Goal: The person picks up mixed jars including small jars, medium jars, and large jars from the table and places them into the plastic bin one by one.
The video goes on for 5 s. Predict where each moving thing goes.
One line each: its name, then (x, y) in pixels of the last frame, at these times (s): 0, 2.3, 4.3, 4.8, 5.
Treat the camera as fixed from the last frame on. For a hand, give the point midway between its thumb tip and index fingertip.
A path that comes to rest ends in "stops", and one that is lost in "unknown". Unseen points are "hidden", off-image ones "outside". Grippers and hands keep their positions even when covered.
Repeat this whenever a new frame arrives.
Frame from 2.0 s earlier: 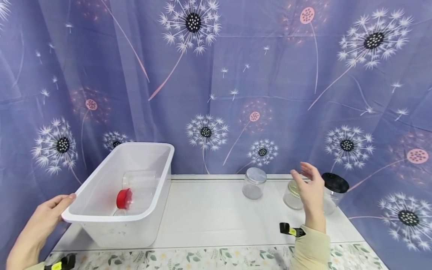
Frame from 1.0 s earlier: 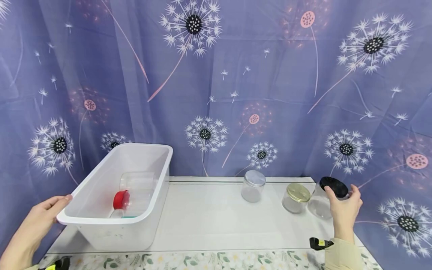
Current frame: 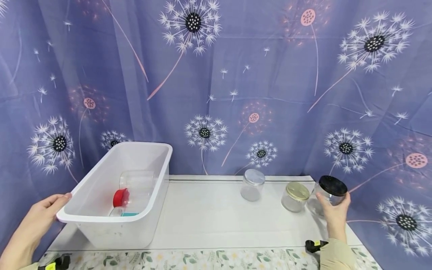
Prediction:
large clear jar with black lid: (327, 196) (304, 175) (157, 159) (130, 160) (127, 160)
right hand: (335, 193) (311, 171) (161, 160) (133, 162) (128, 162)

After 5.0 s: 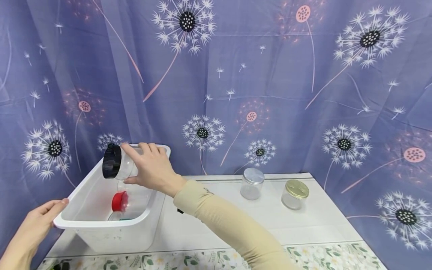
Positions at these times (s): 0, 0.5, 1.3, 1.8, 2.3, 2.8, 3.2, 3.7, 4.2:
large clear jar with black lid: (124, 163) (114, 182) (116, 190) (117, 190) (126, 200) stops
right hand: (124, 164) (111, 180) (115, 192) (115, 191) (120, 183) (156, 173) (203, 171) (259, 169) (306, 177)

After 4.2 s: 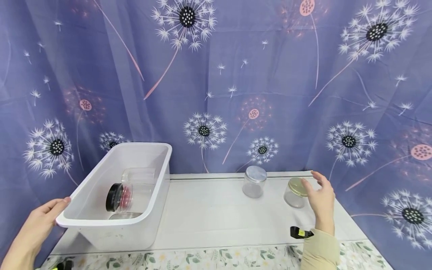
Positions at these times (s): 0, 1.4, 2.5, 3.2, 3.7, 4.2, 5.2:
clear jar with gold lid: (296, 192) (297, 193) (299, 189) (294, 178) (278, 170) (254, 168) (178, 175)
right hand: (309, 175) (307, 193) (305, 188) (300, 176) (283, 168) (259, 168) (181, 176)

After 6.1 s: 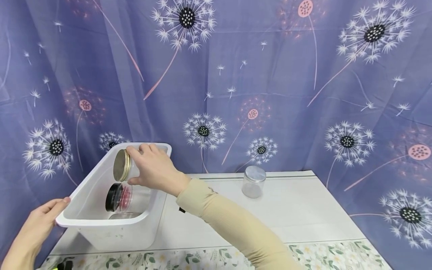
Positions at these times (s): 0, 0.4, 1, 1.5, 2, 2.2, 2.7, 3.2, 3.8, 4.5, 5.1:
clear jar with gold lid: (128, 166) (127, 165) (131, 167) (132, 168) (141, 172) (146, 175) stops
right hand: (132, 168) (128, 166) (130, 168) (131, 170) (133, 166) (138, 160) (173, 161) (223, 165) (256, 167) (262, 176) (259, 179)

